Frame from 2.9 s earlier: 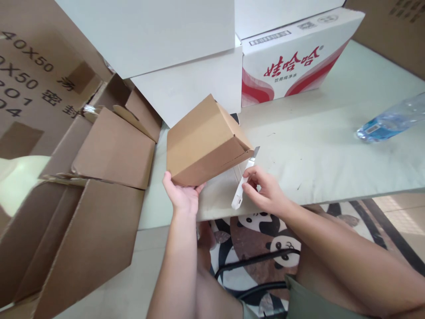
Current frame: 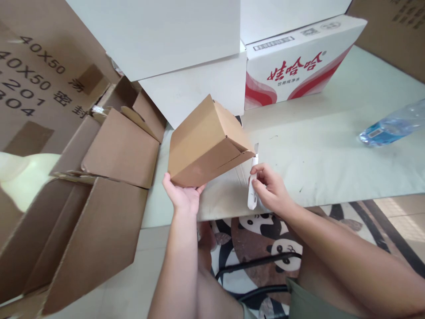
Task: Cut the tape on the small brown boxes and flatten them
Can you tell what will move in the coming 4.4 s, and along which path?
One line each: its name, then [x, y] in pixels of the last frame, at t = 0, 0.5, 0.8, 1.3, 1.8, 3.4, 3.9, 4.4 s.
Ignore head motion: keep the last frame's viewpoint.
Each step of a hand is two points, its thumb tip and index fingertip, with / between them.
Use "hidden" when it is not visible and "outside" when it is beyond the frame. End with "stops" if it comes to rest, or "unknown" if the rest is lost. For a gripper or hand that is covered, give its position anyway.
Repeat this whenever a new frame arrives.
small brown cardboard box: [208, 144] [211, 145] [213, 145] [204, 144] [205, 140] [213, 127] [190, 139] [199, 144]
white utility knife: [254, 179] [242, 192] [237, 199] [246, 183] [254, 166] [227, 204] [220, 196] [258, 166]
left hand: [167, 171]/[181, 162] [170, 170]/[184, 163] [172, 170]/[186, 163] [166, 173]/[182, 164] [168, 173]/[186, 163] [189, 175]/[199, 162] [163, 179]/[179, 165] [166, 175]/[176, 168]
right hand: [254, 181]/[251, 177] [241, 190]/[240, 187] [236, 199]/[232, 197] [248, 187]/[243, 185] [255, 182]/[250, 183] [222, 199]/[233, 197] [224, 204]/[229, 200] [260, 171]/[258, 164]

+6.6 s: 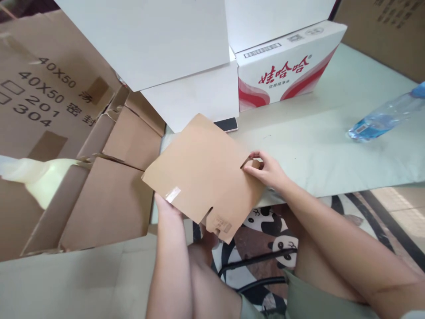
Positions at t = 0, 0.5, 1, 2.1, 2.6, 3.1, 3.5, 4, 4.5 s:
small brown cardboard box: [205, 175] [207, 170] [202, 165] outside hidden hidden hidden hidden hidden
white utility knife: hidden hidden [281, 196] [287, 143] stops
small brown cardboard box: [96, 204] [96, 204] [96, 204] [96, 204] [96, 204] [108, 213] [187, 219] [199, 192] [202, 197]
left hand: [165, 173]/[178, 172] [174, 172]/[178, 170] [171, 174]/[171, 171] [189, 168]/[197, 165] [91, 226]/[114, 224] outside [124, 204]/[136, 187] [148, 175]/[148, 163] [173, 171]/[174, 167]
right hand: [243, 168]/[247, 159] [246, 157]/[249, 155] [278, 203]/[280, 199] outside [221, 146]/[219, 136] [104, 229]/[103, 231] [198, 260]/[205, 241] [211, 202]/[202, 185] [225, 209]/[205, 189]

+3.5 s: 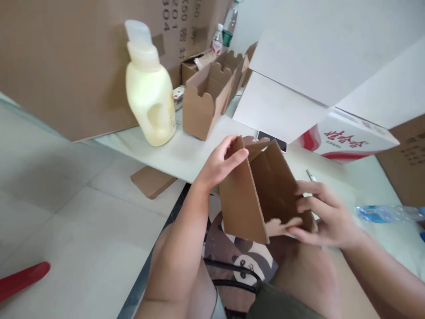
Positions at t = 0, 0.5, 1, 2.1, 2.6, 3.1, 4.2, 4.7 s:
small brown cardboard box: [262, 191] [262, 177] [257, 182] [266, 162] [249, 161] [255, 161] [252, 162] [249, 153]
left hand: [240, 146]/[236, 139] [266, 139]/[254, 128] [258, 148]/[251, 144] [258, 152]/[257, 155] [254, 152]/[252, 154] [267, 157]/[259, 156] [262, 156]/[256, 154] [253, 148]/[250, 151]
right hand: [291, 224]/[300, 214] [290, 190]/[294, 174] [316, 201]/[292, 178] [311, 183]/[299, 170] [322, 186]/[311, 187] [321, 182]/[306, 189] [315, 188]/[313, 200] [306, 188]/[304, 176]

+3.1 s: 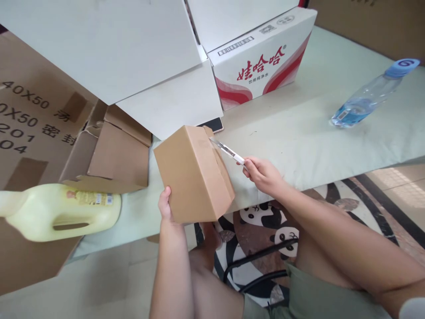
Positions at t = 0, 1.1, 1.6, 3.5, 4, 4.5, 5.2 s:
white utility knife: [232, 154] [235, 161] [239, 151] hidden hidden [246, 158] [246, 158]
small brown cardboard box: [193, 174] [192, 176] [183, 171] hidden hidden [195, 175] [198, 187]
left hand: [170, 186]/[178, 179] [168, 187]/[175, 179] [157, 185]/[169, 179] unknown
right hand: [242, 160]/[241, 171] [243, 169]/[252, 180] [243, 169]/[237, 155] unknown

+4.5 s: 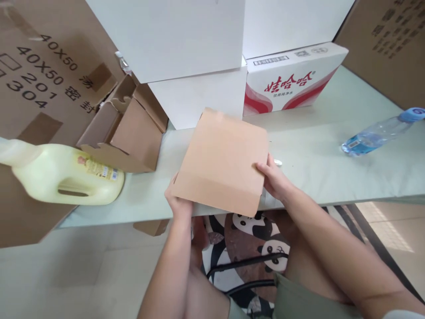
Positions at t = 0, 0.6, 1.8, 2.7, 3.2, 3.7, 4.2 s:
small brown cardboard box: [222, 164] [223, 176] outside hidden hidden hidden hidden
small brown cardboard box: [125, 136] [125, 136] [125, 136] [125, 136] [183, 170] [209, 184] [204, 188]
left hand: [182, 176]/[182, 172] [189, 182]/[198, 180] [163, 168]/[182, 164] [120, 190]/[132, 190] [98, 201]/[110, 196] [149, 178]/[150, 170] [164, 172]/[168, 165]
right hand: [255, 161]/[256, 145] [248, 174]/[260, 144] outside [129, 167]/[115, 146] [184, 164]/[188, 168] [226, 178]/[231, 162] [227, 192]/[219, 195]

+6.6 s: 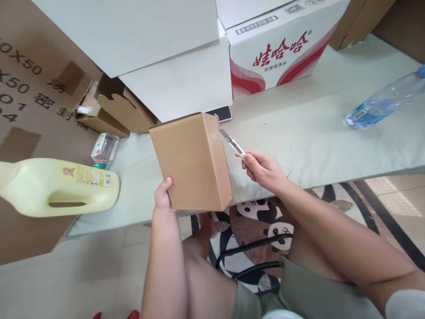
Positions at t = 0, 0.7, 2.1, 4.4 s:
small brown cardboard box: hidden [193, 165] [203, 158] [203, 177]
right hand: [241, 153]/[243, 168] [242, 158]/[246, 170] [224, 175]/[238, 156] [241, 170]/[232, 149]

